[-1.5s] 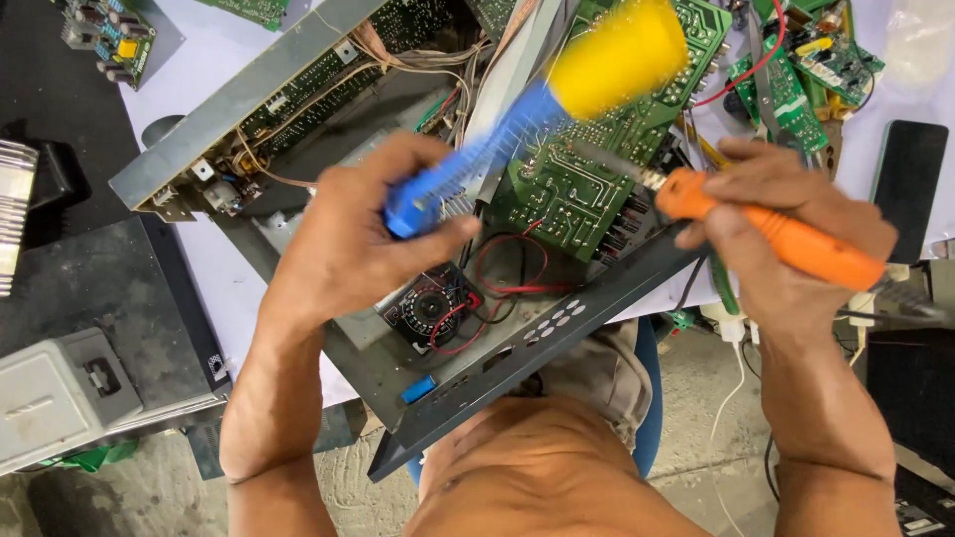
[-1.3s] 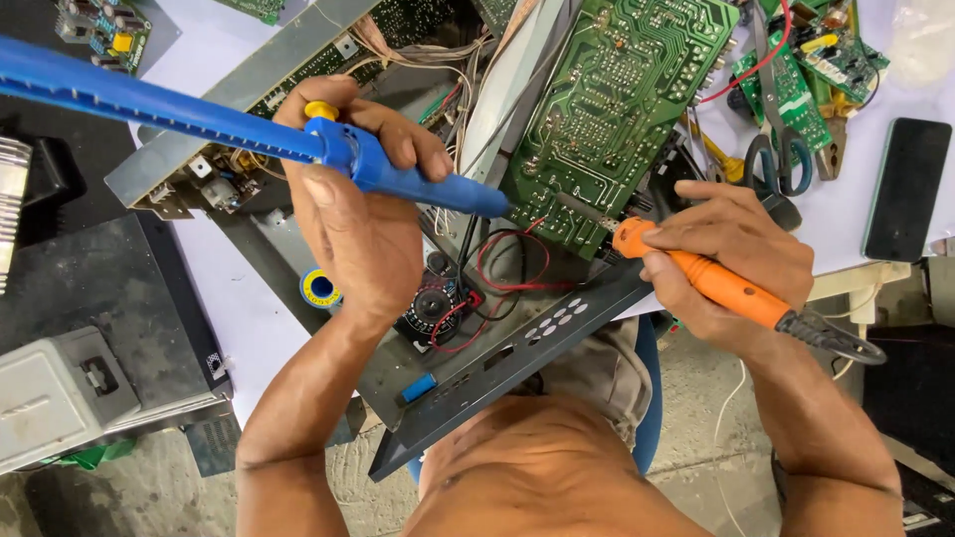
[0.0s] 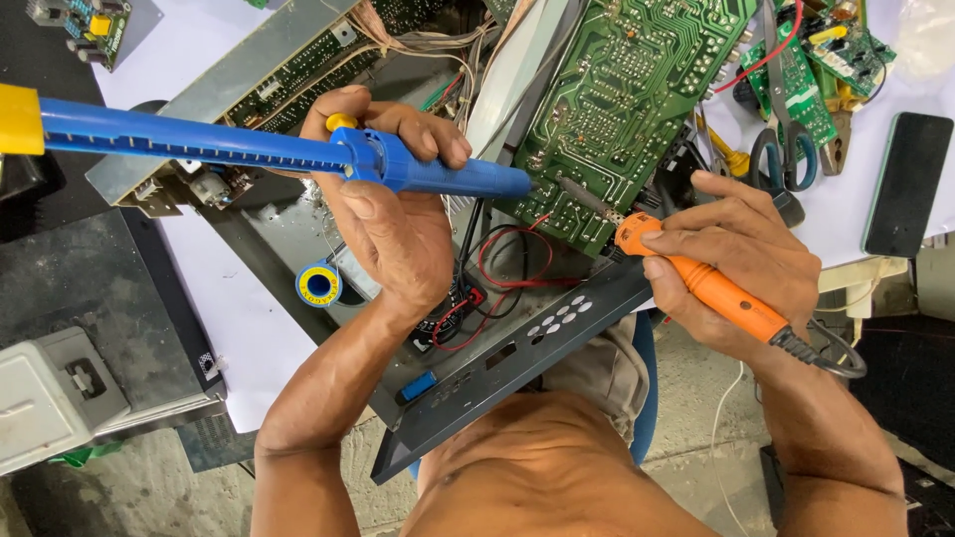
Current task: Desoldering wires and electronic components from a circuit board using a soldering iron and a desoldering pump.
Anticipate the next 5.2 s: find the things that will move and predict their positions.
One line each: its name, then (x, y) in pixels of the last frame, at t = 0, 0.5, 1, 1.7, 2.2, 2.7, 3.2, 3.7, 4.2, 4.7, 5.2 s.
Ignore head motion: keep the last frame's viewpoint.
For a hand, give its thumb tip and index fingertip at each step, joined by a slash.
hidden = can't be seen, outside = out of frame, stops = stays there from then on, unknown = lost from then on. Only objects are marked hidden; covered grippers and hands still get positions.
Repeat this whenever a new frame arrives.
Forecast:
blue and yellow desoldering pump: (355, 158) (352, 150) (351, 148) (373, 145) (499, 218) (531, 286) (351, 174) stops
orange soldering iron: (675, 258) (678, 258) (688, 251) (689, 252) (712, 228) (744, 194) (709, 259) (679, 264) stops
left hand: (352, 200)/(364, 101) (339, 185)/(363, 96) (335, 180)/(361, 96) (370, 167)/(384, 106) (488, 261)/(471, 175) (526, 295)/(550, 268) (327, 195)/(357, 122) (352, 204)/(365, 119) (352, 204)/(363, 123) (355, 205)/(366, 121) (342, 206)/(363, 127)
right hand: (651, 255)/(655, 246) (656, 253)/(661, 240) (667, 246)/(673, 232) (668, 245)/(677, 232) unknown

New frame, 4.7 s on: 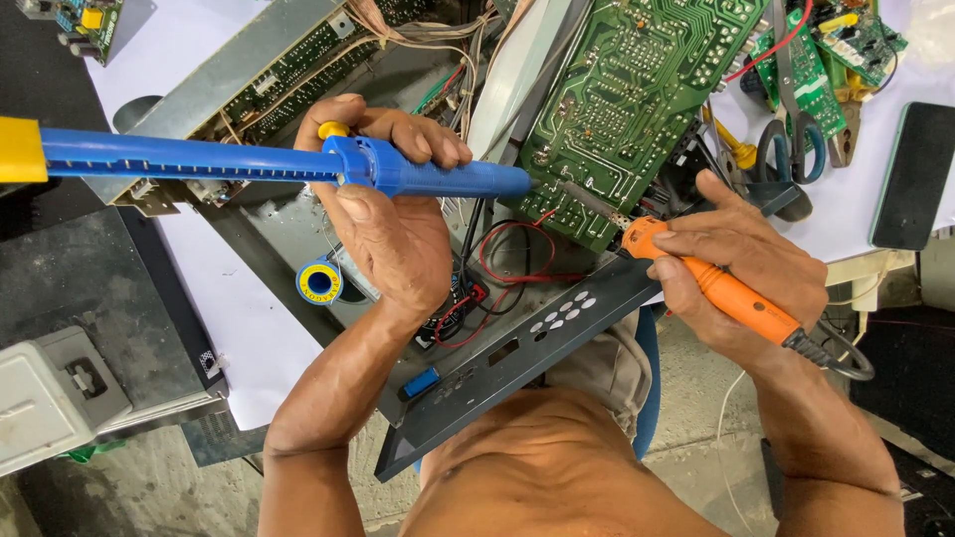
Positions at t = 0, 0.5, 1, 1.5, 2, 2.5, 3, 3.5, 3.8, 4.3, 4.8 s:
blue and yellow desoldering pump: (346, 166) (342, 171) (369, 175) (379, 176) (516, 229) (530, 275) (397, 167) (410, 180) (413, 177) (412, 168) (413, 168)
orange soldering iron: (682, 263) (683, 261) (685, 261) (681, 260) (720, 230) (776, 187) (758, 257) (742, 257) (724, 270) (735, 258) (745, 237)
left hand: (349, 203)/(360, 115) (336, 204)/(357, 121) (370, 211)/(374, 122) (387, 203)/(394, 133) (506, 261)/(490, 198) (518, 283)/(539, 260) (374, 204)/(405, 112) (412, 228)/(417, 124) (414, 225)/(419, 122) (414, 212)/(423, 113) (417, 214)/(425, 111)

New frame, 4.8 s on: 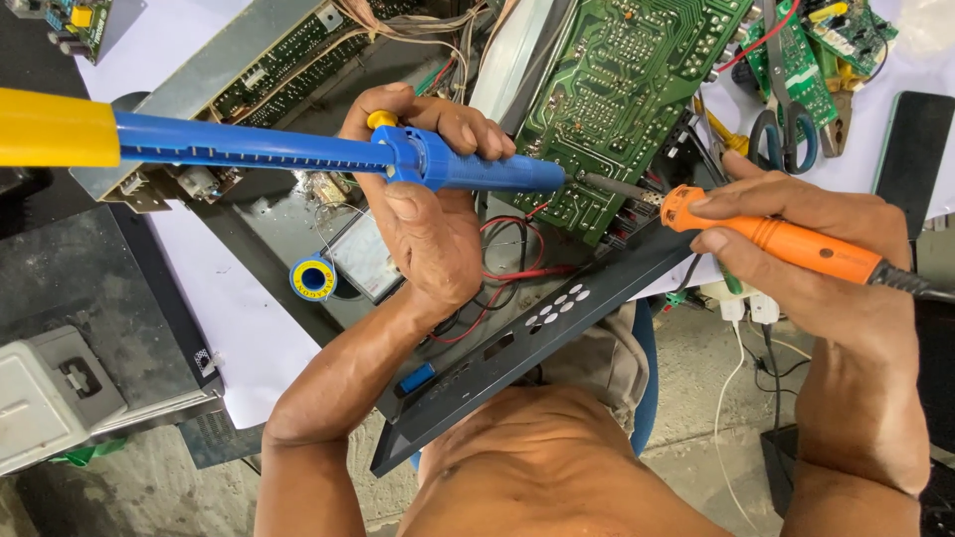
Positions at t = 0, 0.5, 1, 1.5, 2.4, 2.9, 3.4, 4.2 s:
blue and yellow desoldering pump: (395, 157) (388, 161) (405, 155) (542, 225) (289, 159) (374, 152) (374, 151) (355, 146)
orange soldering iron: (731, 225) (729, 235) (731, 238) outside (757, 224) (721, 228) (702, 225) (695, 223)
left hand: (399, 202)/(407, 101) (389, 204)/(402, 107) (409, 186)/(420, 115) (512, 264)/(514, 182) (256, 195)/(310, 89) (363, 190)/(380, 93) (373, 193)/(378, 90) (346, 182)/(364, 92)
right hand: (710, 236)/(705, 212) (710, 234)/(708, 211) (713, 234)/(710, 212) outside/(901, 91) (736, 226)/(733, 199) (698, 230)/(700, 206) (681, 214)/(681, 199) (675, 215)/(676, 194)

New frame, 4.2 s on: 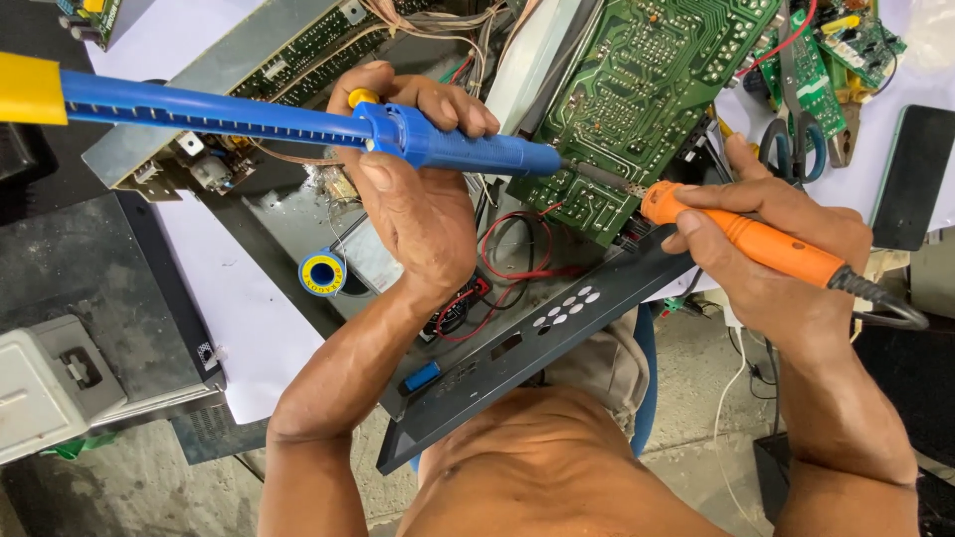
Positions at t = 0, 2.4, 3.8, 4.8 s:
blue and yellow desoldering pump: (380, 131) (370, 167) stops
large green circuit board: (642, 103) (642, 103) (517, 178) (560, 146)
left hand: (370, 167)/(387, 80) (380, 170)/(385, 112) (356, 168)/(418, 57) (505, 91)/(482, 14)
right hand: (687, 214)/(689, 193) outside (313, 222)/(379, 154) (557, 194)/(613, 68)

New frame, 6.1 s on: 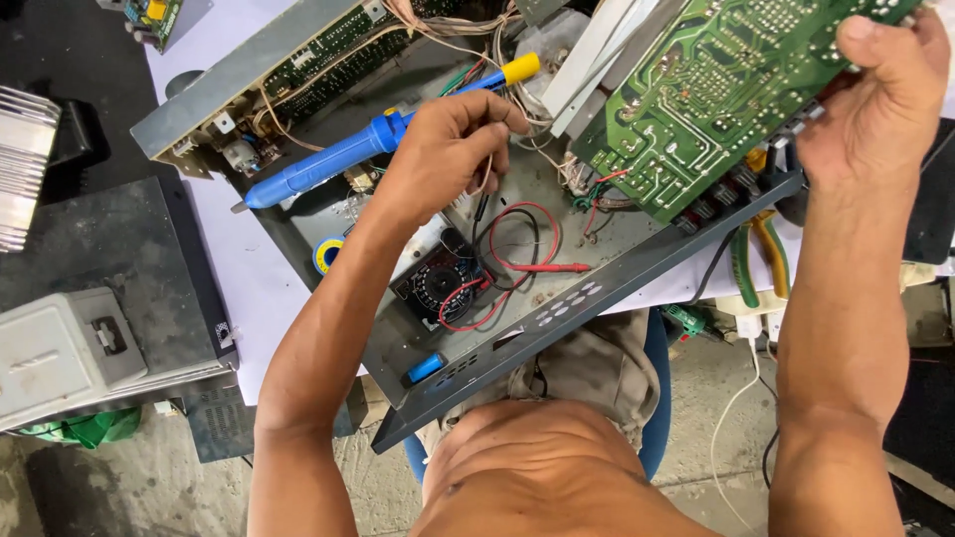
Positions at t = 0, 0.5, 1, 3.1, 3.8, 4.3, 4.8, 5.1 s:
orange soldering iron: hidden hidden hidden hidden (789, 184) (632, 143) (631, 137) (623, 147)
large green circuit board: (716, 90) (684, 90) (681, 92) (702, 69) stops
thin white wires: (492, 154) (554, 167) (575, 197) (559, 190) (567, 193) (581, 181) stops
left hand: (501, 134)/(523, 132) (538, 165)/(544, 145) (545, 194)/(557, 185) (581, 170)/(588, 154) (586, 175)/(586, 157) (590, 177)/(593, 163) (566, 190)/(582, 136) (558, 193)/(573, 140)
right hand: (841, 38)/outside (766, 48)/outside (760, 57)/(771, 33) (914, 15)/(909, 30) (771, 176)/(773, 151) (625, 180)/(604, 128) (611, 174)/(601, 125) (609, 180)/(592, 134)

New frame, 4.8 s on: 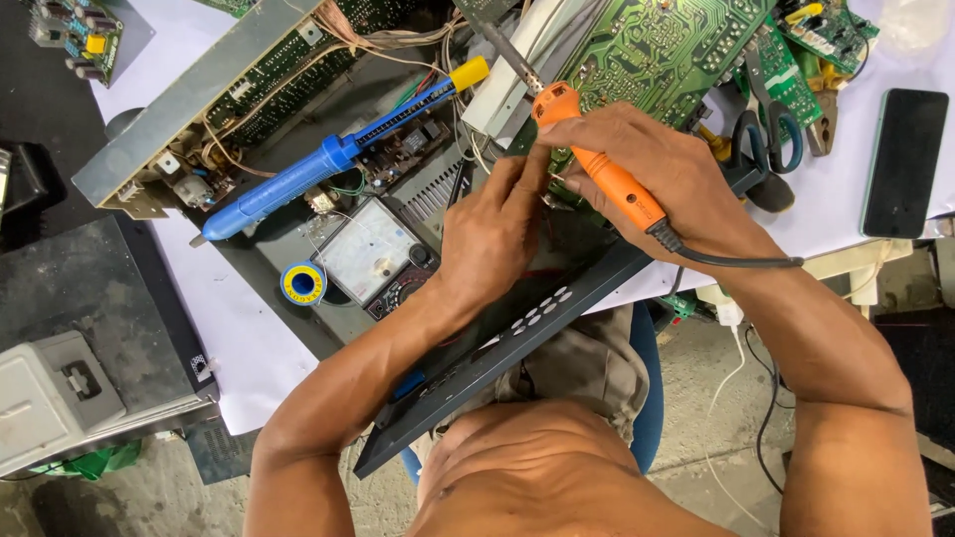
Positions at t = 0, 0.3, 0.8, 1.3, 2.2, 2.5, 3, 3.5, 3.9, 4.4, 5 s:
orange soldering iron: (580, 145) (573, 156) (564, 168) (576, 150) (588, 140) (580, 155) (576, 160) (574, 164) (577, 169) (647, 114) (755, 190)
left hand: (531, 195)/(539, 141) (524, 198)/(531, 145) (525, 200)/(532, 158) (536, 199)/(540, 156) (547, 192)/(555, 193) (543, 190)/(553, 187) (542, 189)/(551, 192) (543, 191)/(537, 211) (545, 190)/(549, 188) (562, 166)/(562, 157) (563, 172)/(560, 161)
right hand: (567, 182)/(547, 136) (564, 189)/(538, 147) (561, 210)/(527, 159) (576, 185)/(543, 140) (574, 194)/(561, 133) (569, 202)/(550, 148) (578, 214)/(547, 154) (578, 215)/(545, 158) (586, 212)/(546, 161) (610, 174)/(624, 109) (742, 189)/(736, 173)

